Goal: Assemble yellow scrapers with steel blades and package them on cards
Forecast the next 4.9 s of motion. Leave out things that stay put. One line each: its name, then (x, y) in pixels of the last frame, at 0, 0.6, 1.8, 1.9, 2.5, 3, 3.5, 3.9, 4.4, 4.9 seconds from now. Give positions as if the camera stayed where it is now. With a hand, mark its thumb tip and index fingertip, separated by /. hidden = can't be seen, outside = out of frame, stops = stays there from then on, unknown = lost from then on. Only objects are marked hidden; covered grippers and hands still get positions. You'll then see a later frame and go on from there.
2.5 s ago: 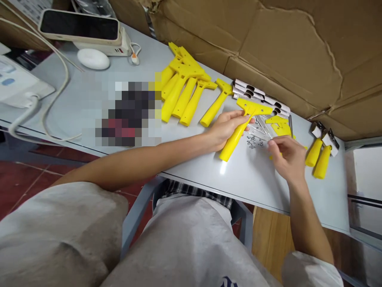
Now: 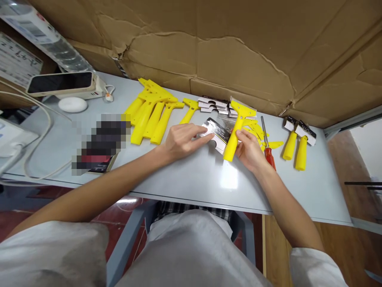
yellow scraper with steel blade: (237, 129) (236, 127) (232, 132) (233, 131) (257, 123) (270, 122) (250, 124) (243, 128) (241, 130) (232, 131)
black and white packaging card: (216, 135) (215, 129) (220, 157) (218, 158) (222, 145) (222, 135) (220, 141) (211, 143) stops
left hand: (207, 139)/(210, 138) (216, 141)/(207, 124) (205, 149)/(204, 153) (206, 151)/(205, 155) (208, 147)/(197, 150) (207, 140)/(196, 144) (209, 134)/(208, 142) (215, 146)/(203, 138) (216, 145)/(208, 134) (219, 153)/(210, 135)
right hand: (235, 129)/(232, 133) (232, 131)/(229, 134) (226, 134)/(231, 139) (227, 133)/(231, 139) (255, 118)/(249, 125) (267, 114)/(262, 122) (235, 127)/(237, 129) (229, 133)/(232, 132) (224, 136)/(227, 134) (212, 151)/(219, 138)

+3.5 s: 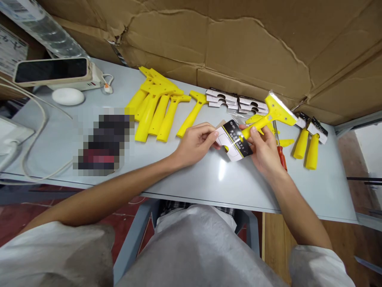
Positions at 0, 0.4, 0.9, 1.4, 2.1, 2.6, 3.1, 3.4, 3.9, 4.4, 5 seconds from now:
yellow scraper with steel blade: (264, 122) (258, 127) (255, 129) (244, 130) (243, 142) (226, 158) (231, 148) (225, 152) (221, 147) (217, 148) (217, 148)
black and white packaging card: (233, 141) (224, 143) (226, 144) (225, 143) (260, 123) (228, 132) (219, 123) stops
left hand: (221, 132)/(219, 141) (228, 147)/(213, 136) (229, 145)/(218, 132) (232, 153)/(219, 133) (230, 169)/(236, 153) (225, 132)/(219, 130) unknown
right hand: (251, 125)/(248, 126) (244, 133)/(243, 130) (239, 136)/(237, 132) (224, 151)/(228, 135) (262, 122)/(268, 115) (227, 149)/(233, 130) (224, 147)/(239, 127) (223, 148)/(221, 142) (221, 149)/(220, 143) (224, 167)/(223, 152) (221, 173)/(225, 151)

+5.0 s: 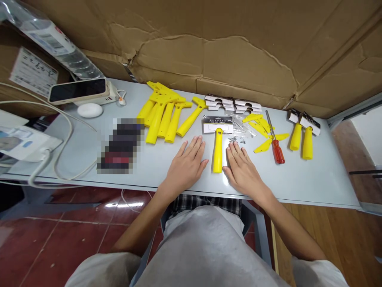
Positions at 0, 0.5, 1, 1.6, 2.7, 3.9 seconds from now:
yellow scraper with steel blade: (218, 144) (218, 144) (218, 143) (253, 140) (308, 134) (301, 134)
black and white packaging card: (218, 125) (218, 125) (216, 123) (250, 119) (310, 118) (304, 119)
right hand: (224, 167)/(226, 148) (234, 153)/(227, 145) (214, 146)/(220, 138) (252, 143)/(251, 132) (304, 131)/(306, 126) (183, 135)/(187, 127)

